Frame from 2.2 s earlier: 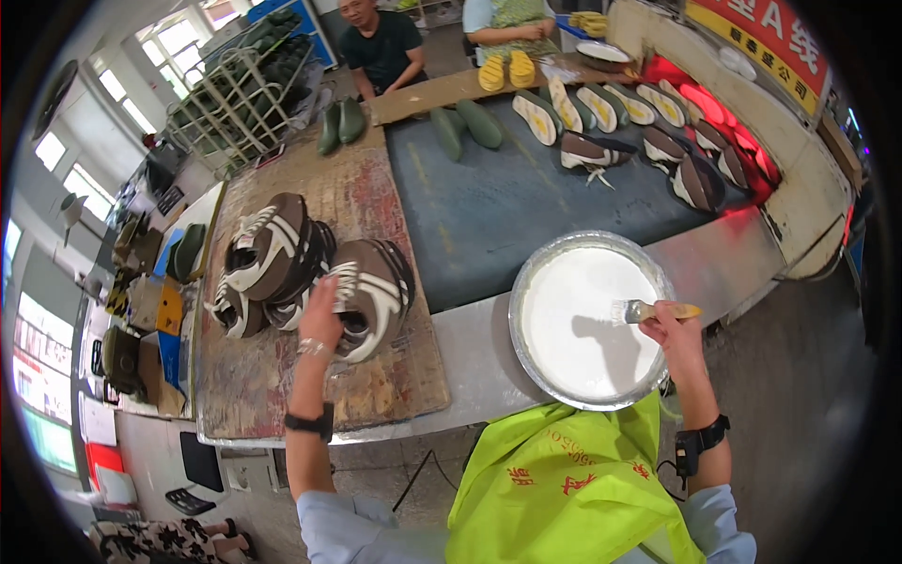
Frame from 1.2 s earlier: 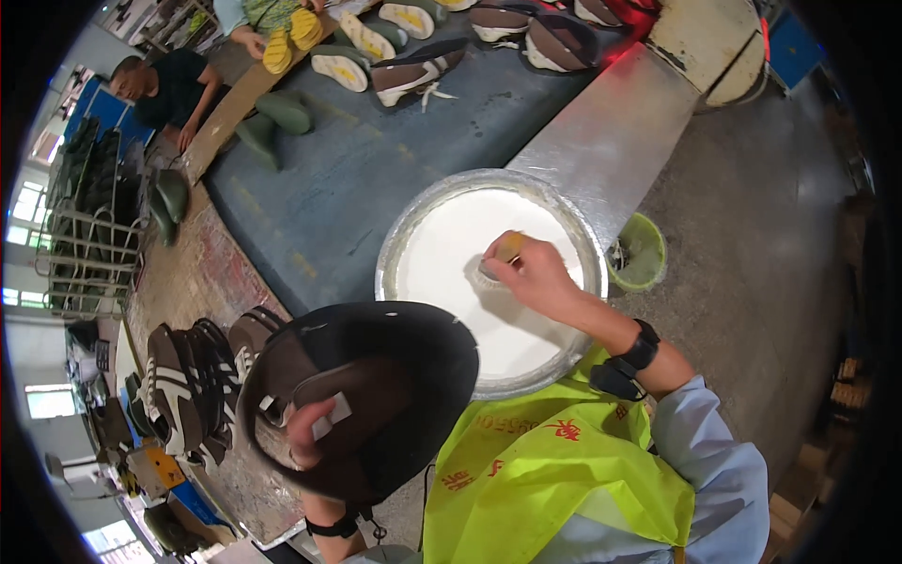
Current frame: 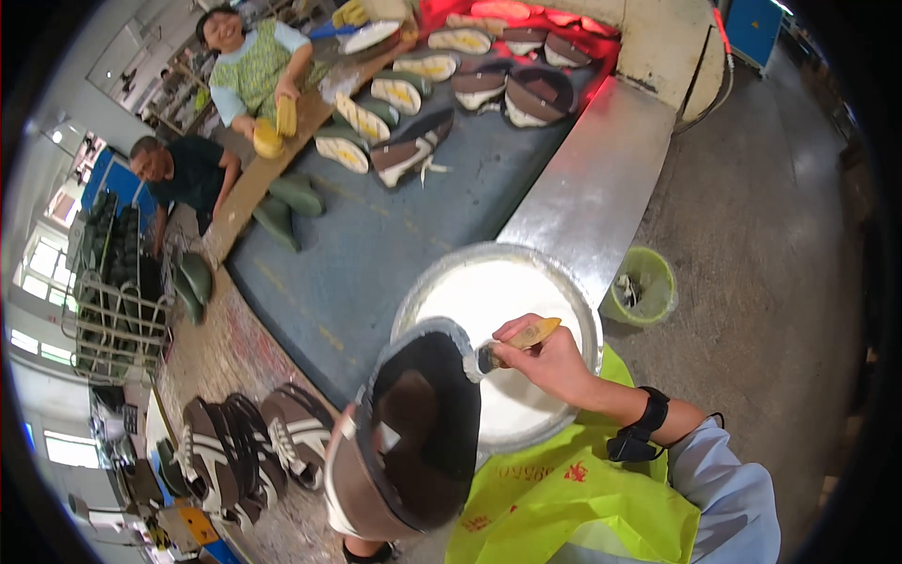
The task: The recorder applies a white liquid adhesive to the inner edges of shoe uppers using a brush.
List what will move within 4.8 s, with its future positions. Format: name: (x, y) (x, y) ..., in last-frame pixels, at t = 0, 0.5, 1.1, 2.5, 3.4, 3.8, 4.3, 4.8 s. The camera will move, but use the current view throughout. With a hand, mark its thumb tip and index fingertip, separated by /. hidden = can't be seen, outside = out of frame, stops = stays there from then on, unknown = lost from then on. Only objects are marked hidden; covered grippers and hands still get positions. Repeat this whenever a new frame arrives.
wooden-handled glue brush: (510, 345) (507, 384) (496, 364) (507, 400) (563, 288) (592, 264) (588, 287) (570, 331)
brown shoe upper with cream stripes: (406, 430) (402, 414) (401, 396) (391, 397) (452, 142) (493, 156) (479, 147) (479, 147)
left hand: (371, 439)/(367, 420) (385, 421)/(363, 400) (411, 423)/(413, 405) (373, 400)/(353, 378) (371, 195)/(385, 188) (443, 179)/(450, 180) (309, 339)/(310, 332) (324, 464)/(287, 433)
right hand: (497, 347)/(501, 344) (496, 380)/(496, 384) (484, 373)/(488, 364) (498, 405)/(495, 396) (555, 297)/(560, 283) (587, 266)/(591, 256) (577, 298)/(572, 289) (575, 337)/(569, 329)

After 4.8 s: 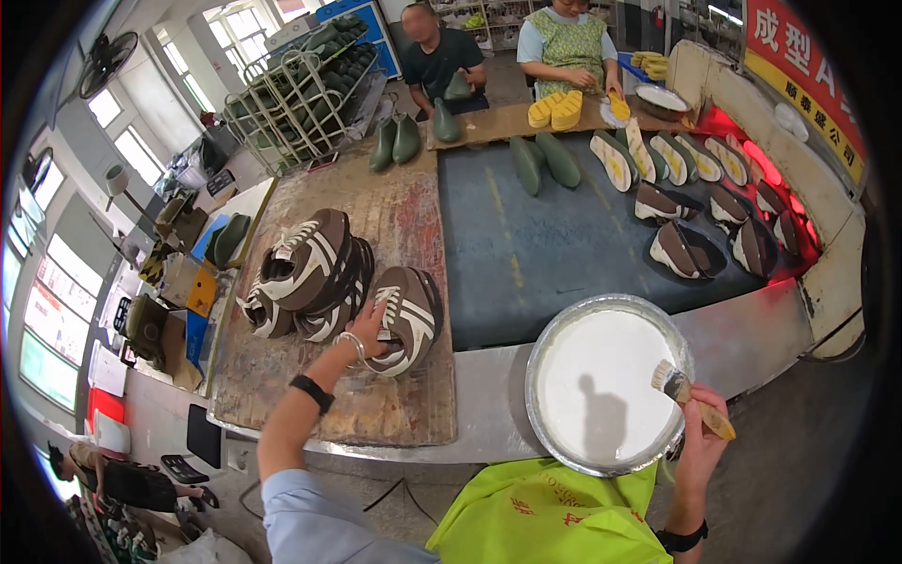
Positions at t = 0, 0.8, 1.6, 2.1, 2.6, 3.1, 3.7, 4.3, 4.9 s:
wooden-handled glue brush: (691, 398) (634, 375) (633, 361) (638, 402) (628, 386) (657, 381) (612, 414) (636, 371) (615, 408)
brown shoe upper with cream stripes: (402, 321) (371, 352) (556, 423) (549, 380) (583, 372) (547, 358) (574, 334) (561, 331) (547, 354)
left hand: (380, 354)/(378, 306) (357, 394)/(346, 377) (528, 414)/(537, 406) (500, 375)/(502, 350) (533, 369)/(527, 345) (509, 390)/(510, 373) (516, 355)/(517, 352) (509, 351)/(504, 343) (512, 331)/(513, 319)
right hand: (690, 404)/(691, 396) (629, 373)/(627, 368) (627, 366)/(622, 362) (631, 405)/(629, 402) (629, 379)/(621, 380) (650, 374)/(654, 367) (607, 411)/(609, 404) (627, 372)/(635, 362) (610, 409)/(607, 398)

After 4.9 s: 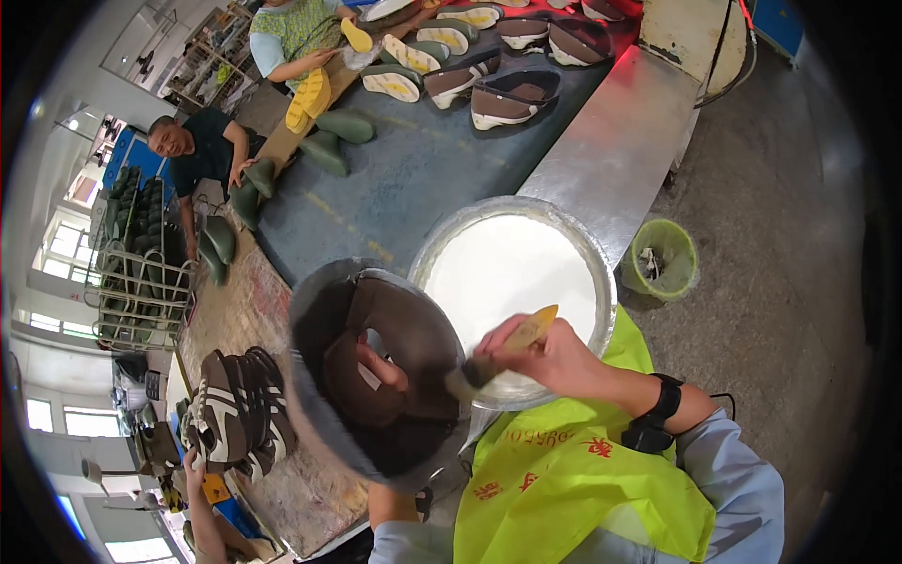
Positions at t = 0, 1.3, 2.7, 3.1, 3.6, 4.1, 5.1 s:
wooden-handled glue brush: (502, 351) (598, 244) (567, 331) (507, 295) (462, 308) (490, 262) (503, 299)
brown shoe upper with cream stripes: (378, 371) (407, 163) (407, 139) stops
brown shoe upper with cream stripes: hidden hidden (332, 445) (367, 442) (391, 473) (375, 433) (431, 379)
left hand: (368, 350)/(371, 331) (402, 192)/(402, 183) (357, 482)/(345, 454) (389, 460)/(381, 438) (408, 441)/(401, 420) (363, 438)/(349, 417) (426, 400)/(430, 381)
right hand: (496, 357)/(486, 349) (599, 253)/(597, 240) (569, 328)/(560, 319) (495, 301)/(484, 293) (472, 373)/(474, 315) (488, 285)/(487, 277) (499, 309)/(485, 305)

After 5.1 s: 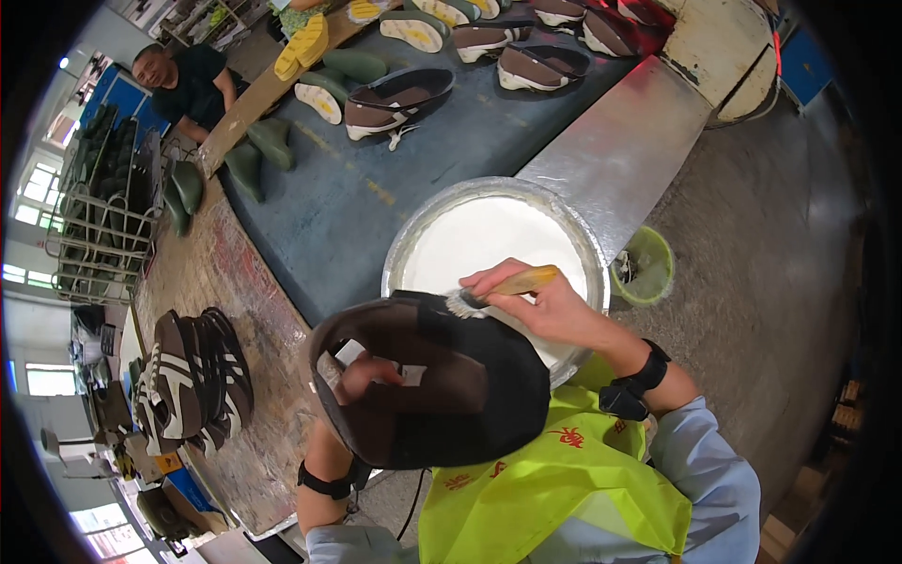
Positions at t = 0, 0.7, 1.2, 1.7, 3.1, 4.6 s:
wooden-handled glue brush: (500, 289) (516, 314) (526, 270) (515, 297) (510, 298) (544, 295)
brown shoe upper with cream stripes: (427, 381) (390, 387) (409, 382) (403, 365) (403, 313) (368, 238)
left hand: (400, 390)/(406, 370) (369, 377)/(360, 350) (363, 414)/(348, 396) (360, 393)/(346, 374) (396, 340)/(387, 317) (367, 273)/(383, 253)
right hand: (495, 299)/(480, 294) (516, 325)/(508, 318) (514, 282)/(514, 269) (504, 304)/(501, 294) (495, 310)/(491, 296) (530, 308)/(529, 298)

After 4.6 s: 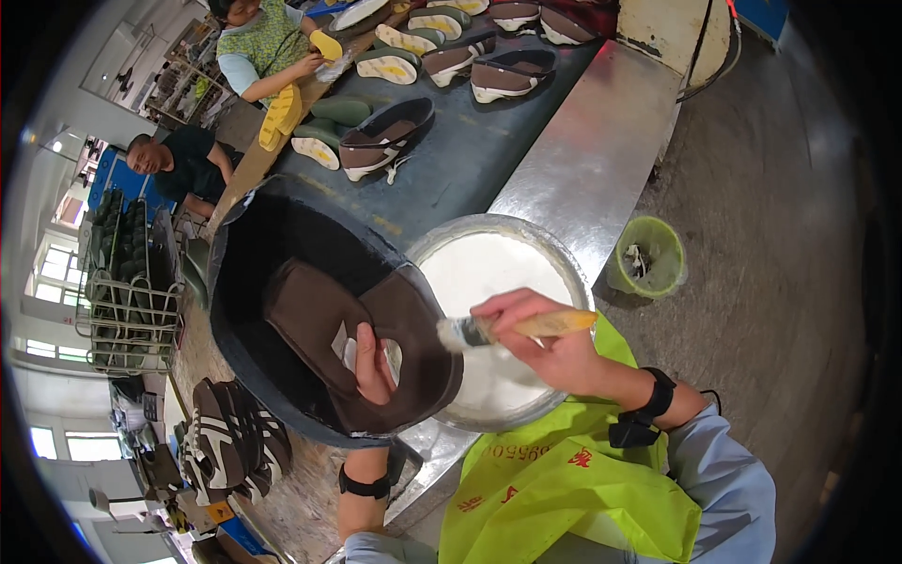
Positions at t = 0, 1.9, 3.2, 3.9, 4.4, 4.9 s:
wooden-handled glue brush: (513, 329) (558, 274) (520, 335) (530, 357) (537, 328) (506, 353)
brown shoe upper with cream stripes: (335, 310) (445, 175) (487, 127) stops
brown shoe upper with cream stripes: (216, 431) hidden (225, 424) (247, 391) (248, 354) (246, 367)
stack of brown shoe uppers: (262, 437) hidden (262, 433) (270, 428) (257, 381) (257, 381)
left hand: (361, 328)/(375, 307) (426, 176)/(439, 178) (278, 462)/(285, 461) (301, 428)/(300, 419) (280, 411)/(287, 407) (219, 391)/(208, 377)
right hand: (502, 343)/(497, 334) (548, 279)/(540, 272) (526, 338)/(515, 319) (530, 356)/(523, 340) (537, 328)/(528, 318) (507, 353)/(497, 344)

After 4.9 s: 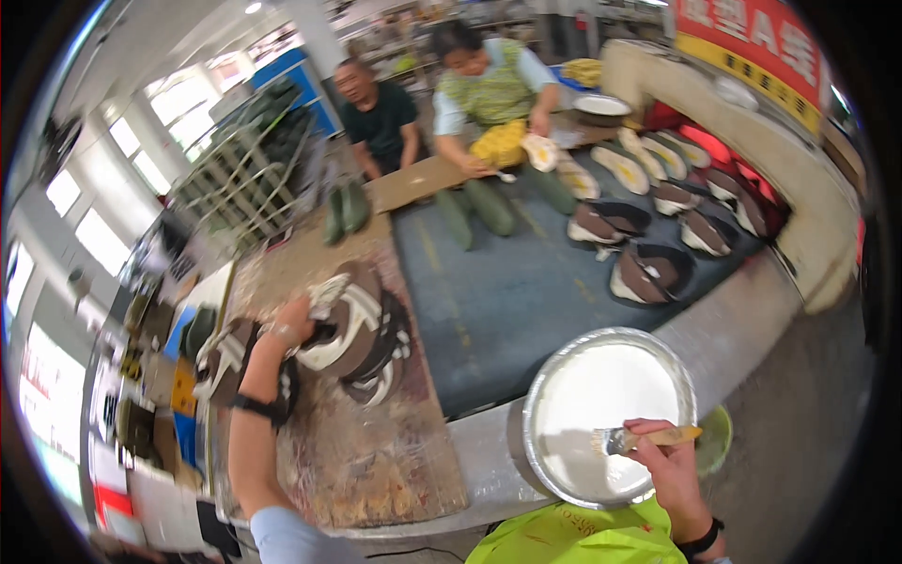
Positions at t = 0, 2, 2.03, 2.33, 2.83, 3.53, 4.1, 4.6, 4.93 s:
wooden-handled glue brush: (644, 439) (634, 432) (635, 425) (642, 407) (651, 429) (630, 438) (618, 452) (630, 450) (650, 425)
brown shoe upper with cream stripes: (340, 319) (480, 447) (480, 449) (496, 438) (457, 380) (504, 378) (418, 425) (441, 374) (475, 361)
left hand: (311, 320)/(309, 299) (480, 434)/(485, 413) (480, 437)/(483, 416) (501, 423)/(491, 401) (502, 423)/(496, 415) (512, 410)/(526, 411) (480, 398)/(480, 381) (513, 385)/(521, 368) (541, 393)/(551, 381)
right hand: (646, 438)/(641, 430) (628, 436)/(625, 429) (626, 433)/(624, 426) (638, 403)/(635, 398) (644, 429)/(643, 421) (618, 445)/(625, 434) (623, 446)/(608, 446) (619, 455)/(623, 444) (638, 430)/(645, 418)

